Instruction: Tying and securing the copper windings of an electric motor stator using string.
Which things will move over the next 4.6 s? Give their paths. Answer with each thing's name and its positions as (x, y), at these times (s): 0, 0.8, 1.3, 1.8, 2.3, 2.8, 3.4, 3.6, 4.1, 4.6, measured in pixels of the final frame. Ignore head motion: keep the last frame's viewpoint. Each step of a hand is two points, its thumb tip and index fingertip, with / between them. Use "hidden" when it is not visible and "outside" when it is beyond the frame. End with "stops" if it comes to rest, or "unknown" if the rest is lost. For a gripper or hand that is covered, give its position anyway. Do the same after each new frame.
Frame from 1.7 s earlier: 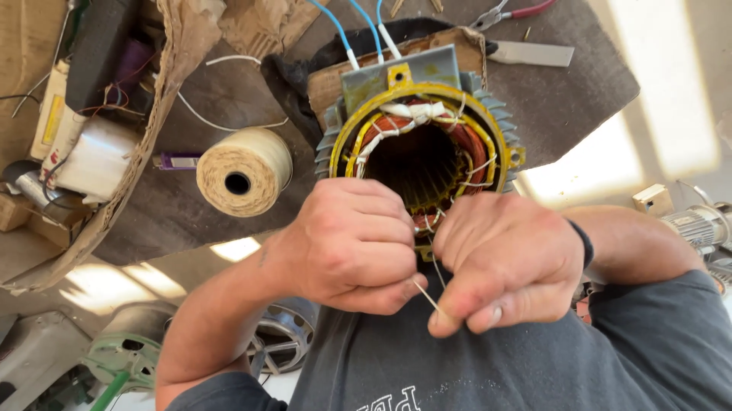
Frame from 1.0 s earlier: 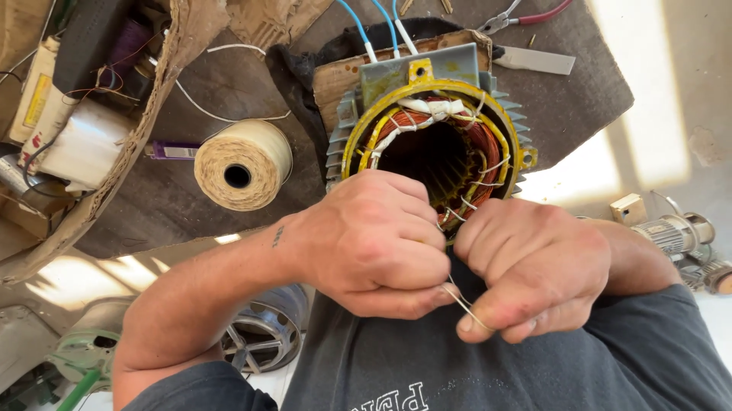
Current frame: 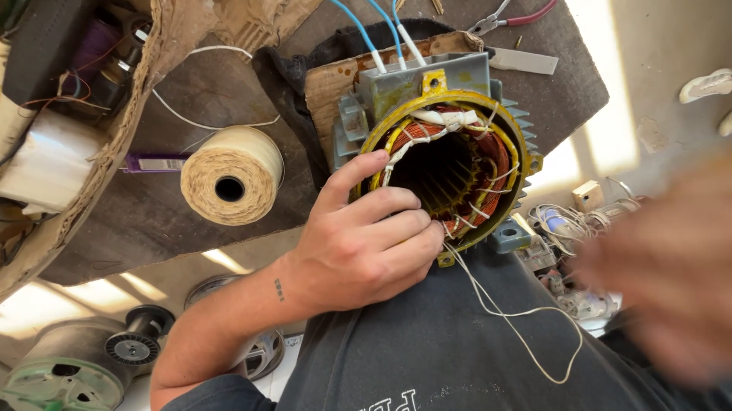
white lacing string: (515, 320) (486, 315) (483, 305) (477, 302) (483, 268) (475, 293) (484, 296) (486, 298) (475, 288) (473, 271)
left hand: (441, 230)/(425, 236) (424, 240)/(427, 230) (418, 255)/(429, 228) (428, 271)/(424, 221) (437, 266)/(420, 220) (443, 267)/(425, 223) (456, 268)/(431, 222) (461, 269)/(435, 224) (458, 276)/(431, 225) (458, 269)/(434, 221)
right hand: (675, 286)/(663, 303) (459, 229)/(462, 222) (436, 233)/(476, 217) (447, 193)/(478, 193) (426, 168)/(458, 171) (421, 202)/(442, 183) (433, 173)/(441, 183) (443, 210)/(460, 162) (404, 186)/(437, 156) (432, 166)/(460, 148)

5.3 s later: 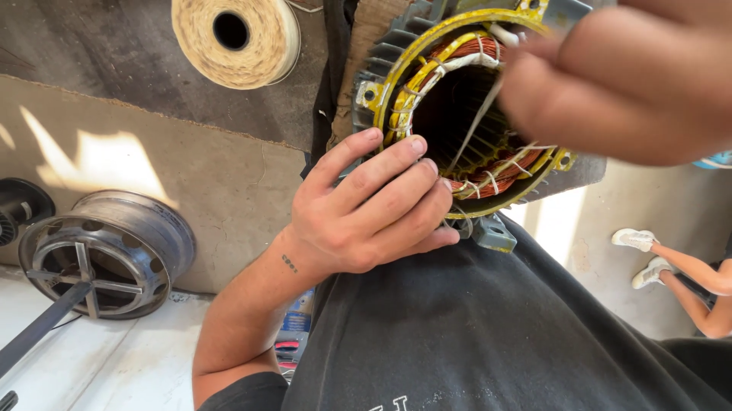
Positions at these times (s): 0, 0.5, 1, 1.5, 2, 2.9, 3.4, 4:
white lacing string: (475, 128) (507, 156) (676, 292) (593, 276) (636, 205) (625, 193) (704, 238) (475, 311)
left hand: (459, 236)/(444, 188) (462, 238)/(448, 184) (557, 189)/(522, 181) (541, 222)/(511, 167) (563, 179)/(504, 161) (562, 174)/(497, 160) (698, 224)/(577, 204) (487, 198)/(471, 183)
right hand: (501, 74)/(517, 59) (615, 123)/(697, 154) (688, 398)/(639, 262) (505, 116)/outside (502, 89)/outside (486, 60)/outside (573, 190)/(541, 198) (473, 245)/(473, 245)

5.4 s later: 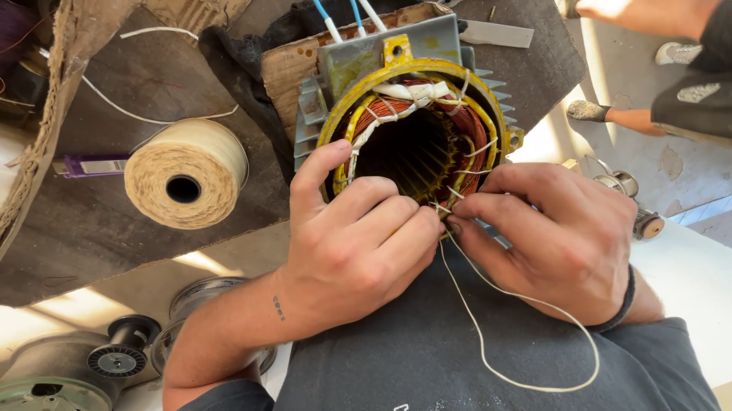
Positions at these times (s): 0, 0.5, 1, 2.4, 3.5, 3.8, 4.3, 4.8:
white lacing string: (503, 314) (496, 312) (489, 282) (511, 293) (589, 333) (654, 248) (588, 155) (601, 164)
left hand: (430, 205)/(416, 231) (438, 206)/(415, 235) (446, 211)/(420, 234) (443, 210)/(423, 230) (574, 299)/(504, 282) (535, 252)/(484, 252) (508, 206)/(458, 206) (550, 184)/(477, 193)
right hand: (462, 200)/(464, 205) (469, 251)/(485, 209) (496, 238)/(484, 241) outside/(557, 397) (629, 387)/(590, 381) (635, 147)/(614, 69) (393, 119)/(361, 16) (467, 154)/(410, 50)

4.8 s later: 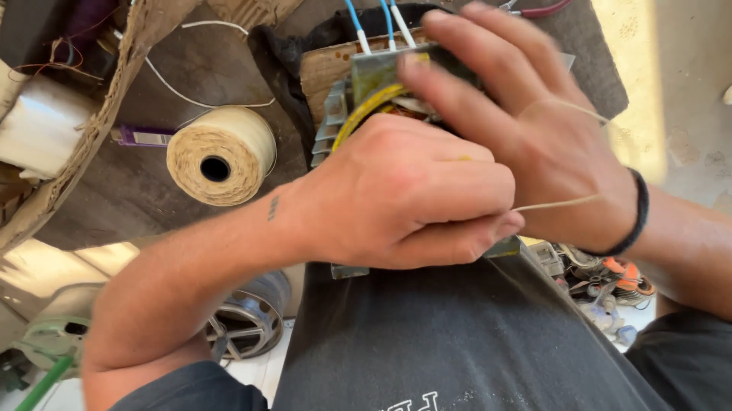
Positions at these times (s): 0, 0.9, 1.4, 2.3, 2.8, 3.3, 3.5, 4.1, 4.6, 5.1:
white lacing string: (566, 202) (520, 327) (521, 330) (515, 318) (523, 311) (517, 317) (511, 312) (497, 285) (504, 267) (525, 308)
left hand: (517, 214)/(455, 212) (462, 221)/(445, 228) (460, 219)/(423, 246) (454, 212)/(424, 246) (463, 217)/(441, 229) (458, 212)/(462, 195) (459, 216)/(463, 196) (456, 221)/(465, 198) (457, 216)/(463, 202) (461, 214)/(463, 206)
right hand: (450, 176)/(416, 74) (487, 270)/(475, 264) (479, 239)/(493, 218) (484, 239)/(490, 223) (492, 256)/(486, 252) (497, 288)/(456, 257) (481, 279)/(467, 264) (502, 291)/(527, 273) (585, 354)/(540, 311) outside/(548, 379)

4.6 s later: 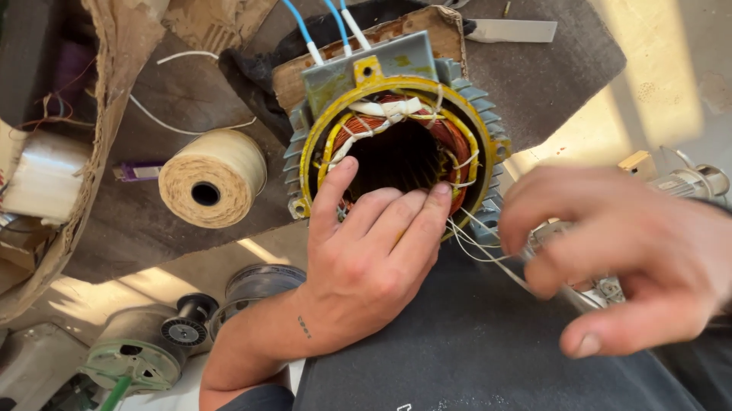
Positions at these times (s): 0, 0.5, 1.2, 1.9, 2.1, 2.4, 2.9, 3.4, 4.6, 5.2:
white lacing string: (492, 257) (513, 299) (544, 313) (637, 215) (527, 223) (560, 283) (566, 301) (540, 262) (536, 230) (465, 197)
left hand: (438, 208)/(445, 193) (443, 206)/(446, 197) (477, 236)/(466, 236) (478, 199)/(435, 205) (492, 214)/(444, 218) (495, 225)/(522, 204) (509, 259)/(482, 241) (522, 266)/(445, 243) (454, 207)/(450, 204) (439, 210)/(441, 201)
right hand: (579, 342)/(537, 298) outside/(549, 370) outside/(604, 409) (560, 224)/(648, 220) (682, 383)/(699, 371) outside outside (706, 395)/(724, 344) (691, 225)/(645, 188) (488, 165)/(496, 176)

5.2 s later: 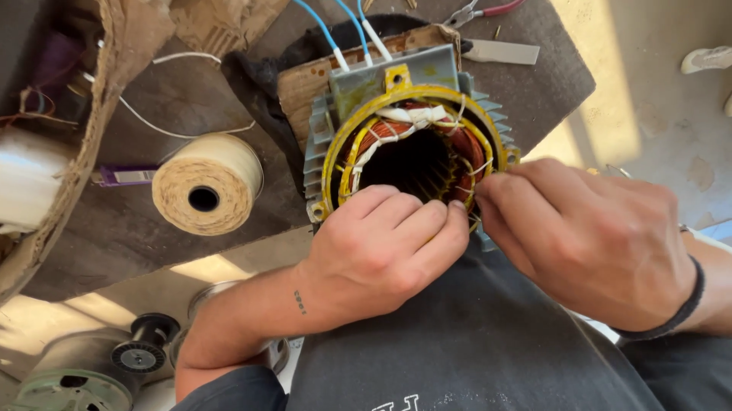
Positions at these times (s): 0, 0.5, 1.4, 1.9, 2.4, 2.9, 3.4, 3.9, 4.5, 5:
white lacing string: (475, 211) (473, 209) (476, 203) (495, 287) (505, 238) (504, 226) (582, 333) (677, 338) (570, 243) hidden
left hand: (457, 223)/(455, 214) (453, 216)/(452, 214) (475, 216)/(465, 214) (465, 213)/(459, 217) (468, 212)/(454, 218) (458, 211)/(453, 217) (531, 265)/(529, 223) (628, 296)/(533, 269) (521, 258)/(457, 240) (469, 220)/(435, 215)
right hand: (492, 182)/(500, 192) (504, 233)/(501, 227) (479, 210)/(497, 189) (658, 362)/(667, 366) (596, 341)/(564, 307) (668, 374)/(630, 294) outside outside/(668, 375) (440, 162)/(383, 73) (422, 130)/(346, 62)

